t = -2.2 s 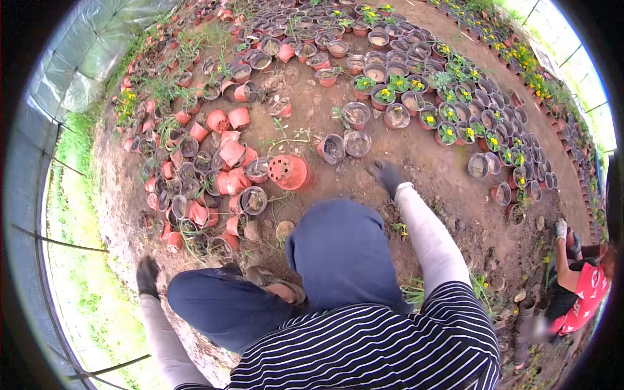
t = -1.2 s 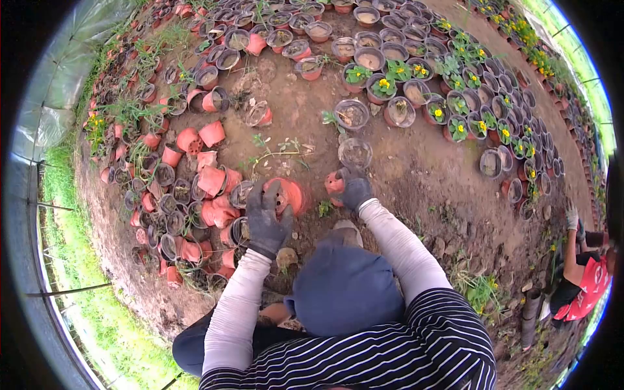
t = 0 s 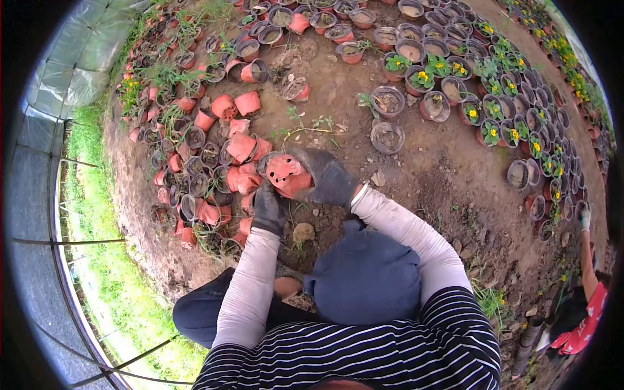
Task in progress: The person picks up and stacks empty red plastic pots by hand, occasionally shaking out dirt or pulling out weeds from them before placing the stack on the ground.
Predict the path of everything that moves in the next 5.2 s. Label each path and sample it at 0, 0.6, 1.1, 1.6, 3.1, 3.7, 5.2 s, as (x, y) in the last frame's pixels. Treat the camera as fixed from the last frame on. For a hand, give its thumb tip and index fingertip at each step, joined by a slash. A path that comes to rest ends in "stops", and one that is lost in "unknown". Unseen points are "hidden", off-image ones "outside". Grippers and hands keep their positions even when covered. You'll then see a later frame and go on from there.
stack of upside-down red plastic pots: (293, 185) (319, 175) stops
red plastic pot: (289, 174) (312, 173) stops
red plastic pot: (387, 137) (387, 137) (388, 151) (419, 184) (417, 191) (418, 207) (417, 198)
left hand: (282, 183)/(278, 169) (307, 178)/(292, 152) (313, 173)/(304, 153) (316, 171)/(306, 151) (315, 176)/(304, 157) (314, 178)/(304, 158) (324, 175)/(316, 152)
right hand: (299, 189)/(292, 151) (367, 139)/(373, 123) (391, 148)/(395, 141) (427, 183)/(433, 175) (426, 193)/(423, 186) (419, 196)/(428, 196) (423, 195)/(427, 189)

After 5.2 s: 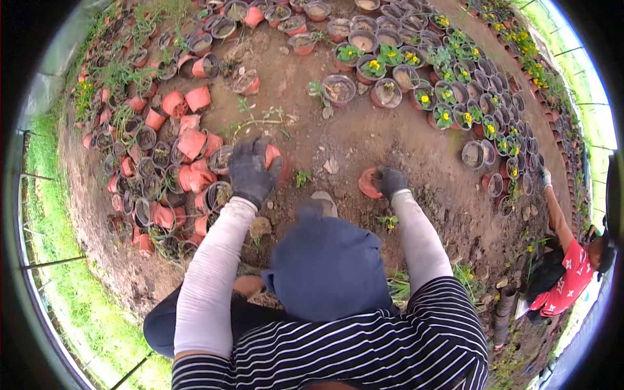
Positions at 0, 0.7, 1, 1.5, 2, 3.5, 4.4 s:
stack of upside-down red plastic pots: (274, 164) (259, 172) (256, 177) (250, 178) (259, 169) (279, 113) (279, 113)
red plastic pot: (371, 182) (261, 158) (246, 166) (246, 172) (255, 163) (272, 105) (272, 105)
red plastic pot: (247, 83) (247, 83) (247, 83) (247, 83) (247, 83) (247, 83) (209, 167)
left hand: (277, 163)/(268, 139) (236, 152)/(246, 139) (246, 170)/(240, 153) (244, 171)/(244, 159) (246, 168)/(253, 163) (244, 96)/(240, 87) (185, 172)/(202, 157)
right hand: (378, 178)/(381, 173) (284, 160)/(283, 148) (251, 182)/(245, 149) (244, 190)/(237, 151) (254, 181)/(253, 142) (319, 178)/(317, 160) (322, 159)/(320, 143)

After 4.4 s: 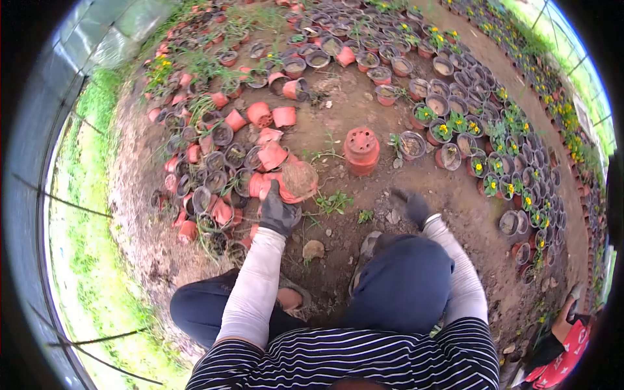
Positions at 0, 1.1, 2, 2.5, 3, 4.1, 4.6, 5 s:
red plastic pot: (295, 181) (312, 239) (317, 240) (304, 244) (301, 240) (322, 253) (316, 249) (327, 254)
left hand: (273, 178)/(290, 170) (298, 244)/(295, 233) (321, 252)/(321, 249) (277, 255)/(290, 258) (291, 249)/(299, 252) (317, 245)/(324, 248) (310, 240)/(314, 238) (314, 252)/(319, 250)
right hand: (392, 202)/(393, 188) (338, 228)/(337, 218) (324, 239)/(320, 225) (305, 244)/(318, 219) (296, 245)/(312, 222) (302, 255)/(306, 240) (305, 251)/(311, 236) (312, 250)/(321, 238)

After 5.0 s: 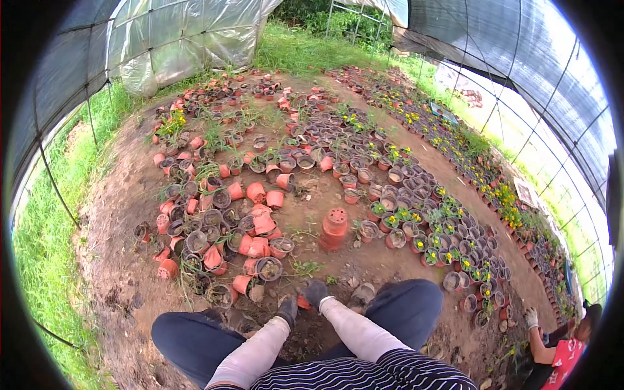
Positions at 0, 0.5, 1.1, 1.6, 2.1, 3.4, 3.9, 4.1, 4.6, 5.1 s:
red plastic pot: (303, 300) (298, 300) (306, 303) (304, 294) (321, 243) (336, 217) (337, 218) (337, 218) hidden hidden
red plastic pot: (263, 223) (263, 223) (263, 223) (263, 223) (263, 223) (263, 223) (274, 220) (313, 228) (341, 216) (336, 218)
left hand: (295, 294)/(297, 297) (291, 293)/(301, 295) (294, 302)/(296, 304) (287, 301)/(289, 297) (284, 280)/(283, 279) (290, 206)/(281, 199) (273, 221)/(267, 213) (309, 233)/(305, 221) (342, 206)/(333, 198) (285, 252)/(282, 247)
right hand: (296, 288)/(302, 282) (293, 293)/(299, 282) (305, 291)/(309, 281) (303, 293)/(307, 284) (325, 247)/(329, 237) (330, 231)/(343, 214) (329, 266)/(337, 251) (315, 242)/(328, 220) (337, 226)/(347, 212) (336, 255)/(340, 251)

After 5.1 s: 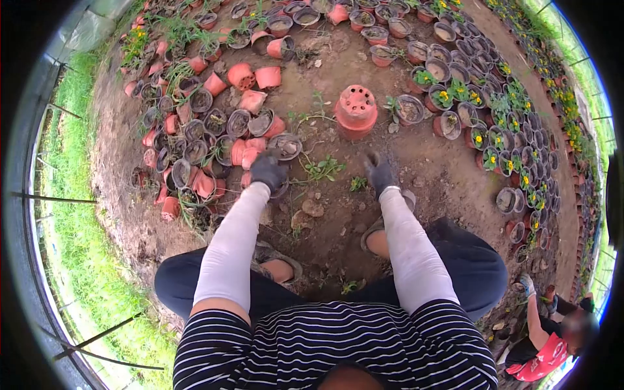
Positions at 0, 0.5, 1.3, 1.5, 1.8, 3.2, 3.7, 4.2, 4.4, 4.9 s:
red plastic pot: (273, 182) (296, 193) (343, 177) (361, 124) (345, 97) (363, 108) (355, 107) stops
red plastic pot: (448, 125) (448, 125) (448, 125) (448, 125) (448, 125) (448, 125) (389, 164) (308, 217) (306, 228) (314, 215)
left hand: (285, 163)/(280, 154) (286, 194)/(285, 185) (305, 217)/(297, 203) (303, 215)/(292, 207) (296, 203)/(285, 199) (375, 113)/(364, 86) (344, 127)/(326, 107) (290, 206)/(302, 201) (288, 205)/(300, 200) (296, 207)/(306, 207)
right hand: (360, 158)/(368, 148) (337, 193)/(340, 187) (342, 177)/(352, 168) (363, 128)/(381, 112) (346, 115)/(373, 82) (429, 144)/(438, 137) (404, 158)/(402, 160) (315, 217)/(322, 194) (303, 229)/(313, 203) (314, 209)/(318, 196)

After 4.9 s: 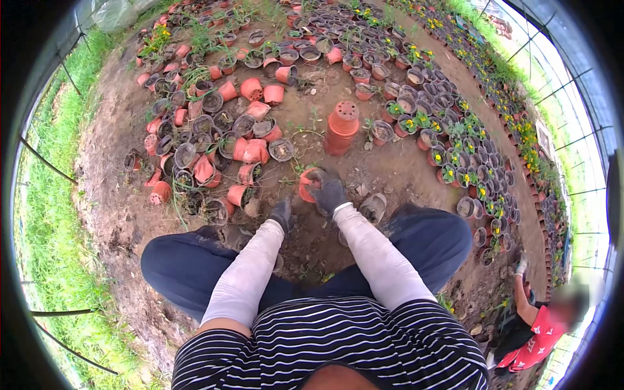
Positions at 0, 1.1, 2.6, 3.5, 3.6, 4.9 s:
red plastic pot: (311, 184) (345, 115) (345, 115) hidden hidden hidden
red plastic pot: (281, 150) (281, 148) (309, 160) (348, 105) (349, 104) (346, 116)
left hand: (289, 192)/(296, 196) (284, 156)/(282, 150) (271, 181)/(275, 179) (353, 122)/(337, 102) (352, 123)/(337, 102) (261, 147)/(249, 137)
right hand: (312, 180)/(316, 169) (343, 148)/(361, 137) (308, 167)/(317, 143) (343, 108)/(358, 89) (344, 104)/(360, 88) (346, 149)/(358, 130)

